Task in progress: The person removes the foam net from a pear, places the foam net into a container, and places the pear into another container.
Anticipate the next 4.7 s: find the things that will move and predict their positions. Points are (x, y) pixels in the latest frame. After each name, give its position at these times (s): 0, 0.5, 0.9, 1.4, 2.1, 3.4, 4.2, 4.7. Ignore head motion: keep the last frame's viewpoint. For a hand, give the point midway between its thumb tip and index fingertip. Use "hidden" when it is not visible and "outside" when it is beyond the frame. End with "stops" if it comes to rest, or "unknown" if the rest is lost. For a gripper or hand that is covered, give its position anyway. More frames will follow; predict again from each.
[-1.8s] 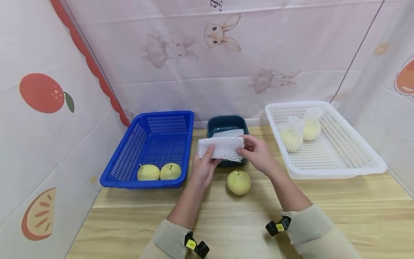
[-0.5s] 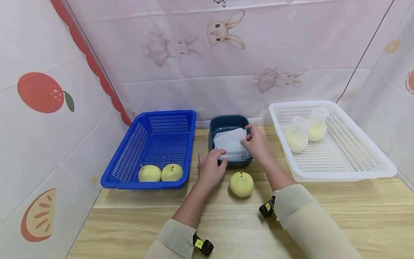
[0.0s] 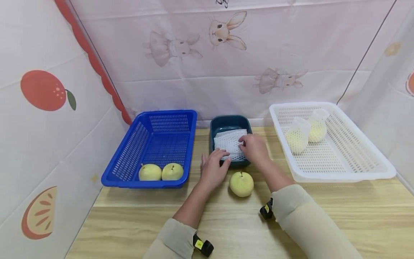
yellow pear: (241, 184) (241, 184) (241, 184) (241, 184) (243, 185) (234, 173) (232, 166) (232, 160)
left hand: (227, 156) (236, 159) (244, 170) (245, 177) (242, 175) (230, 157) (231, 149) (233, 151)
right hand: (237, 143) (234, 142) (233, 148) (233, 148) (236, 142) (231, 156) (227, 163) (228, 158)

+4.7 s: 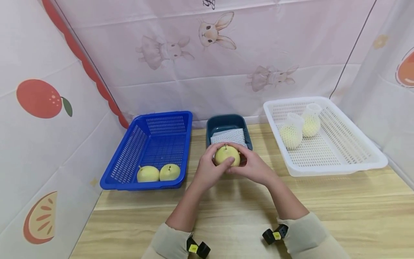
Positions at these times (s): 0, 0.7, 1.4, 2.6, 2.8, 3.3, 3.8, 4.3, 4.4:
yellow pear: (227, 158) (225, 154) (212, 151) (141, 155) (141, 157) (142, 160) stops
left hand: (227, 149) (222, 145) (213, 146) (140, 151) (140, 154) (140, 156) (139, 153) (148, 132) (164, 134)
right hand: (223, 156) (223, 155) (229, 157) (231, 162) stops

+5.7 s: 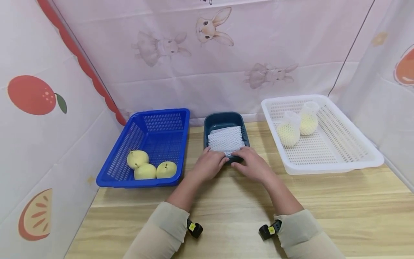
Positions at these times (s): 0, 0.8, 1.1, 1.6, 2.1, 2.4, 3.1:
white foam net: (289, 129) (289, 129) (289, 129) (289, 129) (287, 131) (286, 131) (283, 116)
yellow pear: (288, 135) (288, 135) (288, 135) (288, 135) (287, 135) (287, 135) (284, 121)
right hand: (229, 159) (230, 143) (242, 118) (276, 104) (284, 121) (284, 123) (285, 106)

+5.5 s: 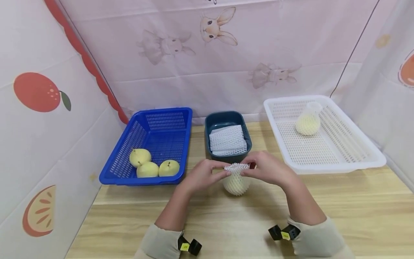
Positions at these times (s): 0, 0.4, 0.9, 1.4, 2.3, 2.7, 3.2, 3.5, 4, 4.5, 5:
white foam net: (236, 177) (237, 176) (237, 176) (238, 174) (238, 171) (238, 167) (238, 166) (239, 161) (230, 149) (228, 140) (227, 140)
left hand: (229, 170) (231, 168) (231, 168) (232, 168) (232, 174) (230, 169) (232, 167) (234, 166) (230, 147) (215, 140) (214, 140)
right hand: (237, 172) (235, 171) (232, 172) (229, 175) (232, 172) (231, 169) (227, 167) (228, 165) (229, 157) (236, 136) (238, 142)

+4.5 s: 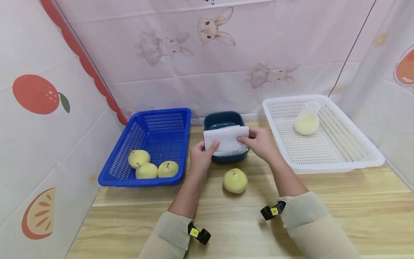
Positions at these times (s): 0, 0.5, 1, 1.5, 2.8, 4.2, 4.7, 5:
yellow pear: (235, 181) (235, 181) (235, 181) (235, 181) (235, 181) (228, 175) (224, 170) (225, 168)
left hand: (214, 140) (213, 140) (227, 154) (227, 156) (230, 168) (225, 162) (222, 157) (222, 154)
right hand: (235, 136) (237, 143) (232, 131) (229, 147) (229, 148) (224, 158) (216, 166) (216, 165)

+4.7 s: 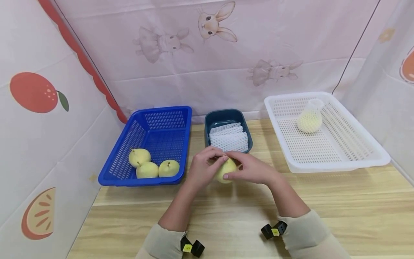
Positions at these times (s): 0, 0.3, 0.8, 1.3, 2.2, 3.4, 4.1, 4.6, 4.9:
yellow pear: (226, 170) (228, 168) (232, 153) (229, 151) (224, 148) (220, 150) (172, 135) (160, 150) (160, 152)
left hand: (224, 157) (225, 154) (229, 150) (225, 149) (218, 144) (219, 144) (174, 129) (161, 146) (161, 149)
right hand: (218, 165) (218, 165) (226, 149) (227, 145) (222, 148) (221, 150) (228, 155) stops

